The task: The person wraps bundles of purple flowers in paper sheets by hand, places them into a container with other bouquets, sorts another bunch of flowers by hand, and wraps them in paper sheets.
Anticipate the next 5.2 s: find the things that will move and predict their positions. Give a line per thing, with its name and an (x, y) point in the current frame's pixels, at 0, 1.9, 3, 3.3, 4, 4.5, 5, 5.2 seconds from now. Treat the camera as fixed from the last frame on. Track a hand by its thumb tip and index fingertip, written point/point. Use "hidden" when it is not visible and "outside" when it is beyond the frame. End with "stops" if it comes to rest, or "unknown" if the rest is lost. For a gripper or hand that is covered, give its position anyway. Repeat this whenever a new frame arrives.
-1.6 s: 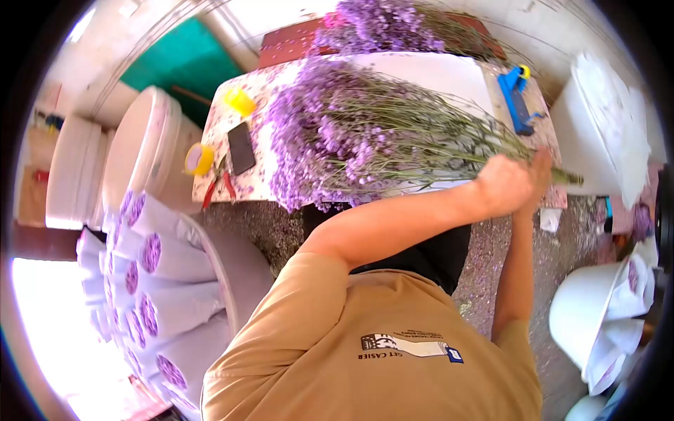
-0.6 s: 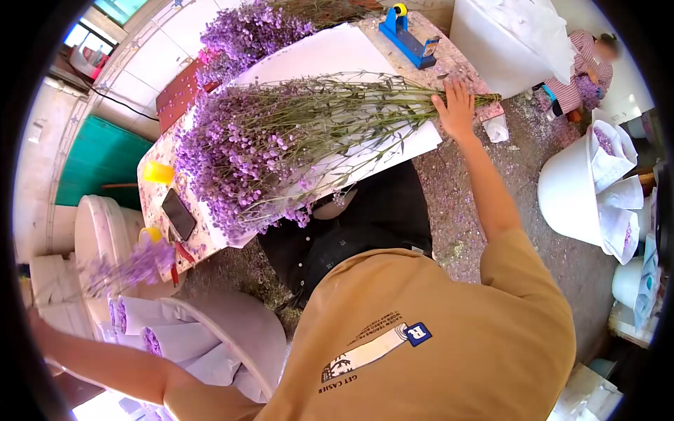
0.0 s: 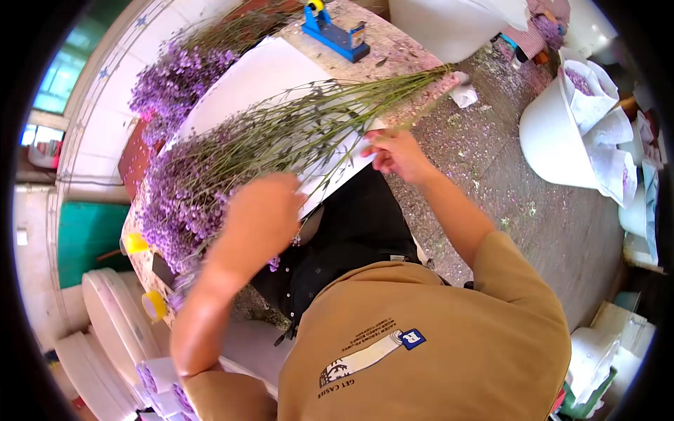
bunch of purple flowers: (258, 156) (236, 162) (168, 271) (156, 304) (179, 272) (166, 306) stops
single purple flower sprig: (200, 268) (84, 111) hidden hidden hidden hidden hidden hidden
white paper sheet: (258, 105) (258, 105) (258, 105) (258, 105) (258, 105) (248, 203) (253, 211) (248, 219)
left hand: (290, 195)/(285, 192) outside (194, 286)/(218, 265) (204, 261)/(209, 241) (248, 276)/(242, 268) (246, 277)/(246, 273) (243, 275)/(239, 269) (230, 290)/(225, 284)
right hand: (374, 139)/(368, 139) (383, 86)/(390, 70) (153, 196)/(175, 188) (186, 266)/(168, 233) (207, 228)/(181, 211) (197, 252)/(174, 241) (197, 246)/(176, 233) (195, 243)/(176, 227)

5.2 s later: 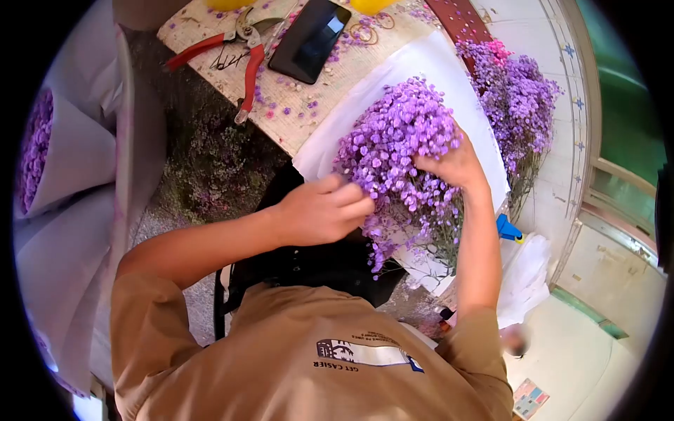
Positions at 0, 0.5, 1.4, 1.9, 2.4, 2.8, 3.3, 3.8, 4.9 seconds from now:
bunch of purple flowers: (402, 163) (435, 231) (469, 207) (461, 197) (464, 191) (471, 192) (472, 189) (472, 199) (439, 251)
white paper sheet: (342, 137) (410, 249) (466, 211) (457, 192) (463, 188) (467, 187) (468, 179) (466, 182) (439, 251)
left hand: (348, 223)/(354, 214) (417, 209)/(421, 194) (417, 180)/(478, 161) (419, 169)/(463, 147) (450, 168)/(439, 144) (432, 162)/(471, 137) (451, 137)/(450, 121) (436, 152)/(464, 132) (419, 257)/(460, 231)
right hand: (412, 161)/(425, 113) (408, 197)/(406, 173) (447, 207)/(462, 149) (447, 225)/(467, 176) (468, 214)/(457, 177) (469, 208)/(472, 171) (472, 198)/(473, 162) (455, 207)/(479, 172) (426, 255)/(460, 204)

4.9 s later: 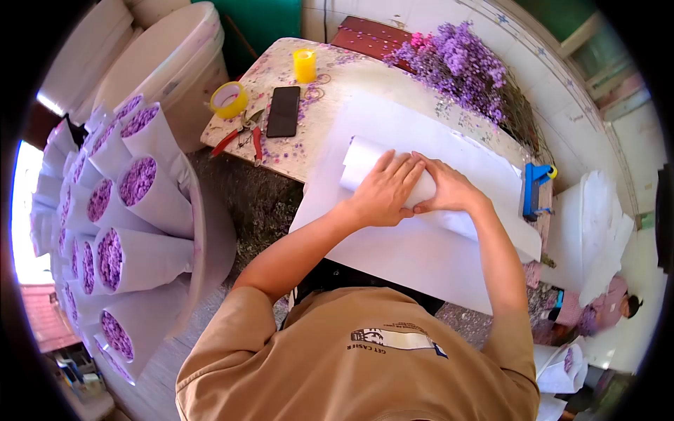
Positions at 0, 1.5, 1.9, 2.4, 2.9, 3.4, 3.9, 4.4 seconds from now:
bunch of purple flowers: (427, 195) (426, 190) (422, 185) (407, 193) (409, 193) (415, 193) (456, 202) (473, 208)
white paper sheet: (427, 195) (426, 190) (425, 185) (415, 197) (419, 196) (417, 194) (456, 202) (473, 208)
left hand: (412, 208)/(422, 165) (425, 189)/(416, 155) (424, 190)/(414, 155) (411, 214)/(412, 173) (413, 213)/(412, 171) (416, 205)/(414, 161) (401, 216)/(432, 168) (405, 217)/(438, 170)
right hand: (423, 207)/(421, 151) (434, 205)/(429, 158) (436, 208)/(428, 158) (430, 225)/(425, 167) (432, 226)/(428, 167) (425, 215)/(424, 174) (483, 199)/(489, 180) (558, 193)/(555, 200)

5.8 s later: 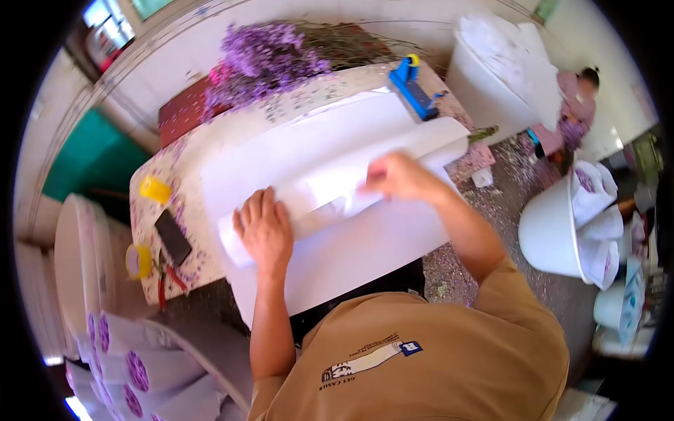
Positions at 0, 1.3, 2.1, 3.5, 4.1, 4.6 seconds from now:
bunch of purple flowers: (342, 187) (314, 201) (313, 199) (335, 170) (356, 153) (339, 158)
white paper sheet: (342, 187) (314, 201) (313, 199) hidden hidden hidden
white paper sheet: (348, 242) (348, 242) (333, 237) (326, 173) (332, 163) (313, 175)
left hand: (281, 204)/(271, 190) (224, 244)/(228, 244) (328, 286)/(320, 256) (282, 203)/(278, 160) (317, 165)/(326, 145) (342, 159)/(345, 136)
right hand: (366, 180)/(377, 178) (330, 152)/(338, 170) (313, 205)/(285, 175) (386, 175)/(359, 141) (388, 157)/(370, 130) (411, 148)/(403, 137)

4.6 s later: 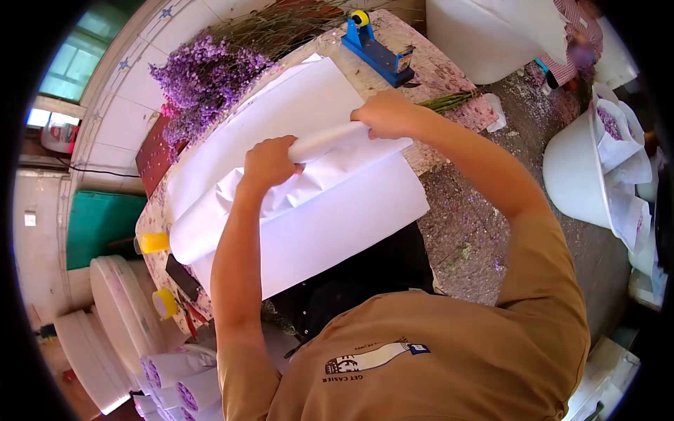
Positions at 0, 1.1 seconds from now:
bunch of purple flowers: (295, 174) (282, 151)
white paper sheet: (290, 181) (271, 157)
left hand: (298, 174)/(297, 144) (318, 132)/(348, 115)
right hand: (378, 135)/(366, 122) (360, 125)/(343, 97)

